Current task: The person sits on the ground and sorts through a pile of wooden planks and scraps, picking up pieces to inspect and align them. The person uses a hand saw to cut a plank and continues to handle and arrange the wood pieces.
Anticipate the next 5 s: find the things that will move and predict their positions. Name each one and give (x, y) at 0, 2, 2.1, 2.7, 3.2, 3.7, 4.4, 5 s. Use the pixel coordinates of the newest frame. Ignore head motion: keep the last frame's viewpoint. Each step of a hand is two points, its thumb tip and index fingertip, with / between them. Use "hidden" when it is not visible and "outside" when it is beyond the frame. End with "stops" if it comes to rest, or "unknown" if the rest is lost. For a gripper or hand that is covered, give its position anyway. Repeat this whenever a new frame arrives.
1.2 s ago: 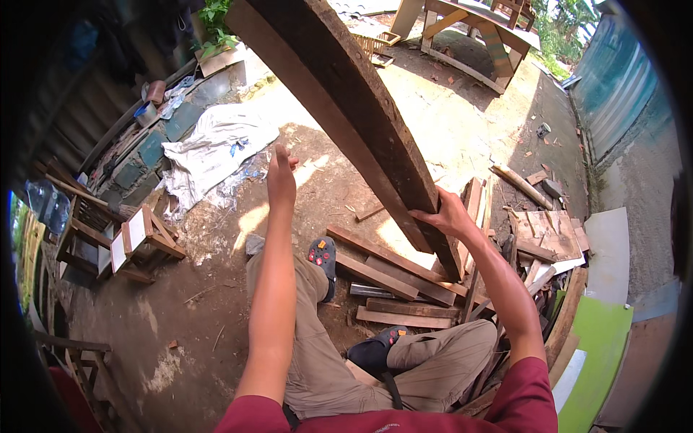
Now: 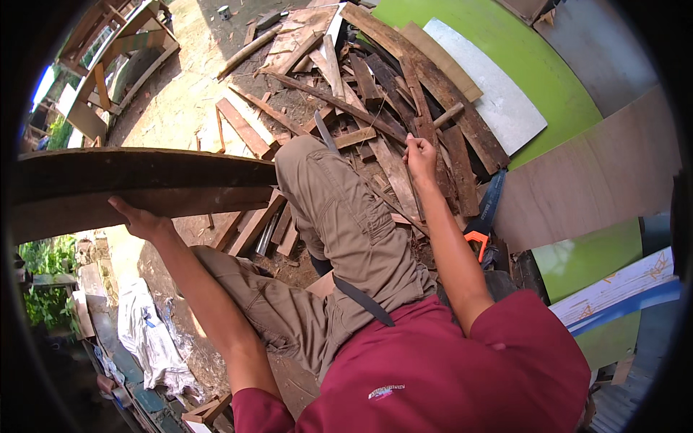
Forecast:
long joined dark and light planks: (152, 184) (152, 182) (151, 177) (157, 194) (150, 198) (153, 197) (128, 200) (141, 205)
machete with wooden handle: (325, 132) (346, 142) (349, 135) (309, 146) (305, 192) (305, 188) (290, 191) (286, 182)
left hand: (113, 196)/(127, 190) (140, 186)/(134, 189) (144, 174)/(137, 178) (129, 197)/(128, 197) (126, 205)/(129, 201) (126, 204)/(129, 200) (134, 202)/(137, 198) (143, 212)/(135, 206)
right hand: (409, 133)/(407, 145) (362, 166)/(372, 158) (371, 158)/(380, 147) (362, 161)/(352, 137) (349, 211)/(335, 185) (346, 203)/(329, 178) (318, 203)/(308, 183) (327, 187)/(317, 176)

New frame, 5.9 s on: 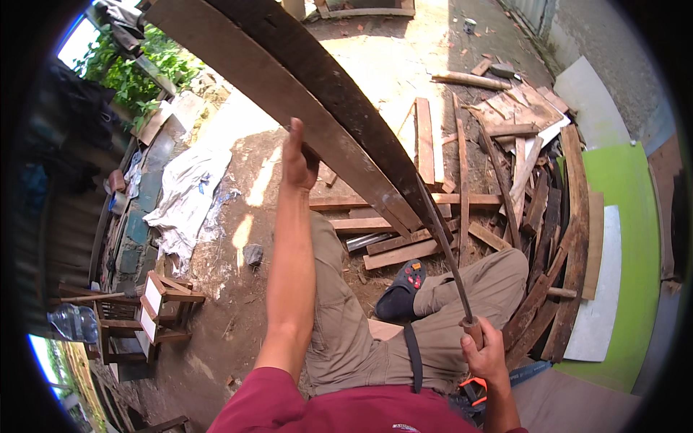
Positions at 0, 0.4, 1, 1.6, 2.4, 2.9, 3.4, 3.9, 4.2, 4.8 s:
long joined dark and light planks: (336, 124) (299, 85) (296, 70) (367, 71) (307, 107) (268, 145) (322, 88) (288, 125) (296, 129) (272, 156)
machete with wooden handle: (450, 260) (357, 119) (322, 140) (547, 111) (540, 218) (480, 340) (388, 186) (529, 272) (517, 258) hidden
left hand: (301, 120)/(315, 113) (307, 141)/(330, 127) (335, 150)/(347, 140) (399, 161)/(395, 146) unknown
right hand: (460, 339)/(464, 325) (411, 274)/(416, 237) (394, 287)/(402, 264) (550, 321)/(580, 294) (546, 390)/(574, 345) (493, 431)/(523, 405) (410, 319)/(431, 285) (515, 290)/(519, 291) (506, 266)/(523, 267) (365, 208)/(378, 191)

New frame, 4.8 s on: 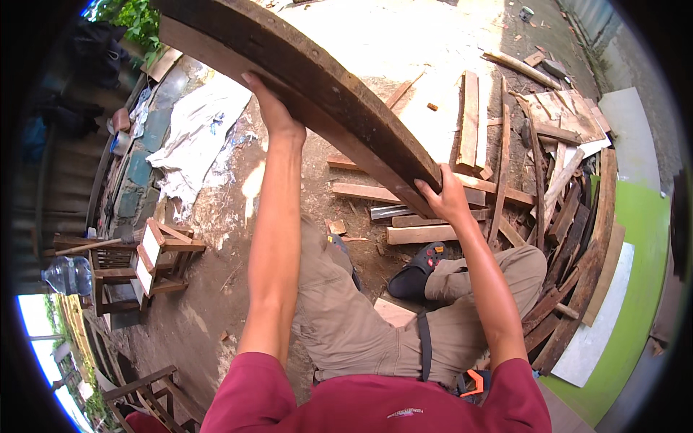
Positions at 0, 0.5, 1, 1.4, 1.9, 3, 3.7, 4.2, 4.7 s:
long joined dark and light planks: (319, 103) (306, 157) (316, 165) (409, 104) (488, 77) (599, 172) (579, 283) (485, 291) (509, 245)
left hand: (245, 75)/(271, 61) (247, 131)/(263, 137) (157, 93)/(200, 112) unknown
right hand: (416, 183)/(432, 166) (398, 199)/(417, 188) (500, 97)/(515, 106) unknown

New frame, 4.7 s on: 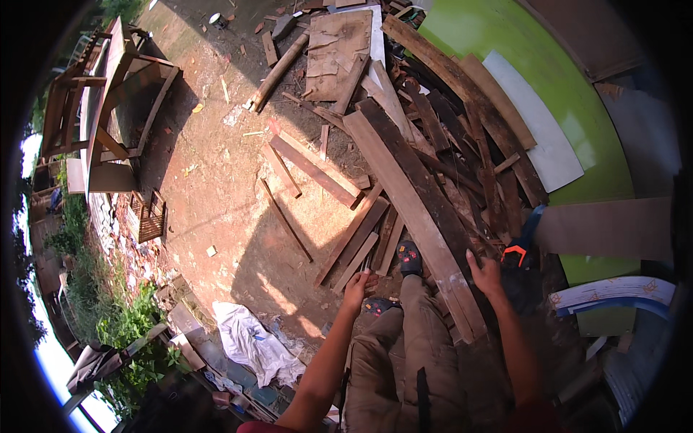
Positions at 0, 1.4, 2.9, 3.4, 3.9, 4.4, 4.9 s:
long joined dark and light planks: (422, 211) (393, 89) stops
short two-tone wood piece: (387, 240) (387, 240) (387, 240) (387, 240) (384, 242) (380, 249) (371, 254)
left hand: (367, 268)/(372, 271) (368, 296)/(371, 296) (369, 256)/(353, 249) (368, 255)/(357, 253) (363, 264)/(352, 260) (369, 261)/(356, 257) (370, 260)/(358, 256)
right hand: (469, 253)/(476, 266) (451, 239)/(459, 245) (393, 202)/(416, 182) (396, 200)/(412, 184) (397, 201)/(406, 180) (410, 208)/(414, 193) (381, 207)/(389, 193)

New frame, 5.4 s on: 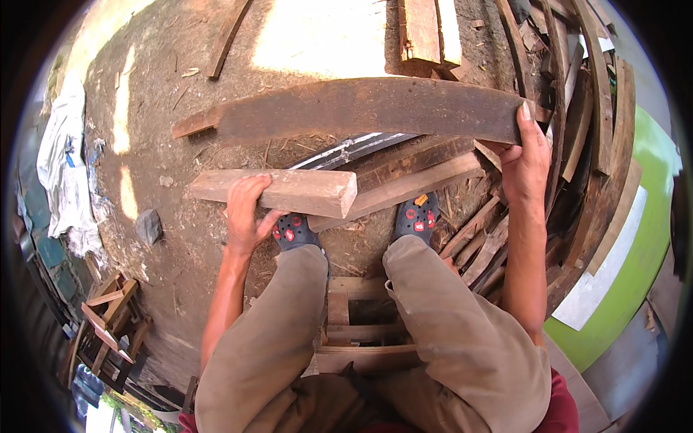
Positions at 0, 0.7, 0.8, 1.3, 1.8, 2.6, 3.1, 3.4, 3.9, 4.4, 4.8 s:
short pale wood block: (276, 189) (296, 155) (291, 161) stops
short dark flat board: (374, 106) (305, 174) stops
long reddish-brown plank: (197, 122) (197, 122) (197, 122) (357, 92) (357, 99) (325, 166) (341, 141) (347, 139) (337, 139) (324, 143) (319, 142)
long thin wooden strip: (522, 70) (522, 70) (522, 70) (522, 70) (522, 70) (522, 70) (487, 96) (493, 98) (564, 88) (431, 10) (431, 10)
left hand: (287, 210)/(266, 178) (278, 170)/(264, 146) (313, 172)/(293, 131) (308, 175)/(286, 143) (281, 141)/(254, 100) (182, 229)/(148, 194) (244, 199)/(217, 162) (296, 180)/(266, 140) (291, 180)/(263, 140) (256, 195)/(224, 162) (238, 200)/(213, 163)
right hand: (524, 108)/(502, 106) (405, 159)/(407, 148) (429, 140)/(441, 126) (431, 107)/(451, 80) (429, 114)/(451, 92) (353, 151)/(393, 141) (473, 152)/(495, 141) (483, 161)/(486, 161) (551, 178)/(553, 178) (419, 140)/(433, 86) (430, 143)/(432, 88)

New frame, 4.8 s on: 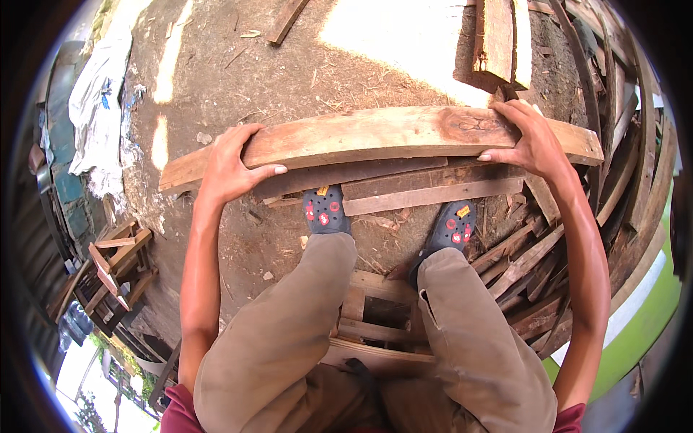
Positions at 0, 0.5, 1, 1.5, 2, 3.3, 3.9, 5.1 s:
long reddish-brown plank: (384, 132) (405, 172) (396, 173) (417, 172) (482, 151) (599, 354) stops
left hand: (281, 172)/(261, 129) (364, 205)/(338, 155) (230, 200)/(238, 202) (249, 198)/(260, 195) (238, 196)/(249, 192) outside/(532, 425) outside/(554, 411) (507, 422)/(518, 405)
right hand: (486, 160)/(498, 105) (552, 183)/(559, 133) (476, 186)/(465, 134) (510, 182)/(503, 136) (497, 167)/(494, 125) (472, 287)/(480, 292) (448, 326)/(459, 323) (533, 296)/(552, 303)

